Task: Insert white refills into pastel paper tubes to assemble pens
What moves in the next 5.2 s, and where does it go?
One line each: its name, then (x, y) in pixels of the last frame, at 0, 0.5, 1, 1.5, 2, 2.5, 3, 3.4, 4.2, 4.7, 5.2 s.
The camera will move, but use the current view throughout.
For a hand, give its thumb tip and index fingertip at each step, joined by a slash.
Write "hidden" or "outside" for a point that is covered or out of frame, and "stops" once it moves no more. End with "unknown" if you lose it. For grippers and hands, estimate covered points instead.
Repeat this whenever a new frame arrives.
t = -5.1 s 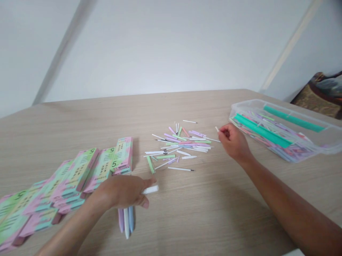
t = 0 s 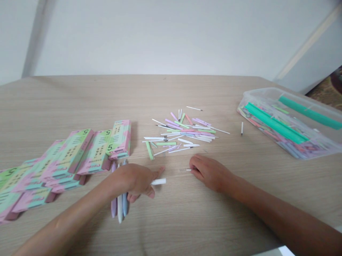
short white pen plunger: (189, 170) (187, 170) (183, 170) (184, 164) (187, 159) (186, 159) (186, 162) (192, 160) (196, 154) stops
left hand: (143, 192)/(163, 170) (145, 197)/(163, 168) (151, 200)/(163, 168) (149, 200)/(163, 168) (147, 197)/(162, 168) (143, 195)/(163, 168) (142, 193)/(163, 169) (143, 189)/(162, 169) stops
right hand: (194, 171)/(194, 172) (193, 171)/(192, 172) (186, 173)/(184, 173) (186, 165)/(186, 166) (189, 163)/(181, 156) (189, 164)/(180, 155) (185, 164)/(179, 160) (190, 156)/(187, 156) (196, 149)/(192, 148) (196, 150)/(193, 150) (197, 151)/(192, 150)

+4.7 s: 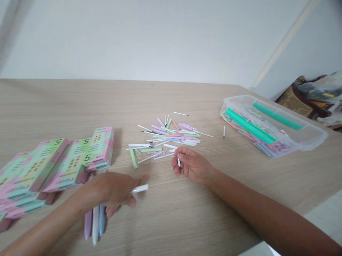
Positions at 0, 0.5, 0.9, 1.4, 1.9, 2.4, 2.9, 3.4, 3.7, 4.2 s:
short white pen plunger: (179, 161) (179, 160) (182, 160) (182, 158) (184, 159) (180, 152) (181, 151) (181, 160) stops
right hand: (180, 156)/(177, 157) (180, 157)/(176, 157) (180, 155)/(178, 155) (181, 153)/(180, 157) (182, 151)/(177, 155) (183, 156)/(179, 151) (183, 155)/(180, 150) (181, 158)/(177, 155) (179, 158)/(176, 155) (179, 159)/(178, 149)

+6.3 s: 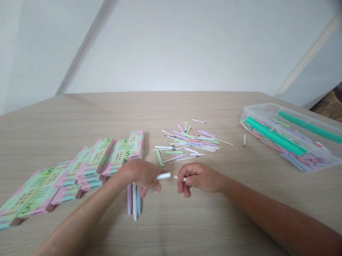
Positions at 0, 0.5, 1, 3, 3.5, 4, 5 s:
white upper pen barrel with clip: (164, 176) (166, 180) (165, 180) (172, 182) (174, 177) (165, 178) (163, 177)
right hand: (187, 183)/(180, 182) (188, 181)/(180, 183) (190, 179)/(182, 181) (172, 189)/(171, 183) (173, 182)/(171, 178) (184, 169)/(179, 160) (194, 156)/(193, 157)

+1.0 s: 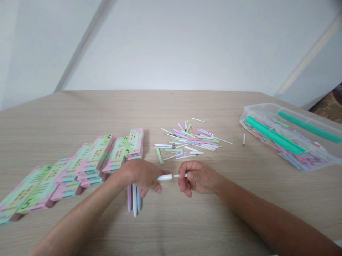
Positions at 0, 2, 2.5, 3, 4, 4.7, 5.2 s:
white upper pen barrel with clip: (165, 177) (172, 179) (174, 174) (164, 175) (163, 174) (165, 175) (166, 177)
white ink refill with dark tip: (186, 156) (186, 156) (186, 156) hidden hidden (188, 165) (182, 172)
right hand: (190, 176)/(182, 178) (171, 186)/(171, 180) (173, 179)/(170, 175) (184, 167)/(179, 158) (193, 155)/(192, 155) (195, 163)/(190, 163) (185, 173)/(180, 174)

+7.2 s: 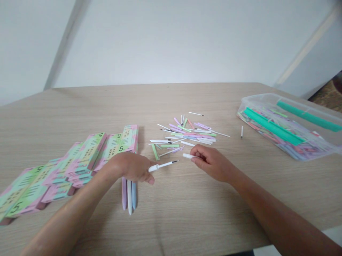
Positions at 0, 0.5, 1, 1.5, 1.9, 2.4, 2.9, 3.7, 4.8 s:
white tapered lower pen barrel: (190, 156) (242, 126) (214, 146) (208, 146) (196, 152) (197, 151) (196, 152) (197, 149) (195, 153)
left hand: (152, 182)/(158, 169) (151, 179)/(145, 178) (148, 176)/(143, 179) (151, 178)/(144, 180) (149, 181)/(145, 183) (150, 183)/(141, 184) (151, 185)/(140, 185) (153, 182)/(141, 188) (153, 182)/(136, 187)
right hand: (195, 160)/(195, 160) (230, 129)/(231, 128) (213, 149)/(213, 150) (207, 148)/(207, 151) (194, 157)/(192, 156) (196, 154)/(195, 153) (197, 156)/(195, 155) (188, 154)/(184, 155) (185, 157)/(182, 158)

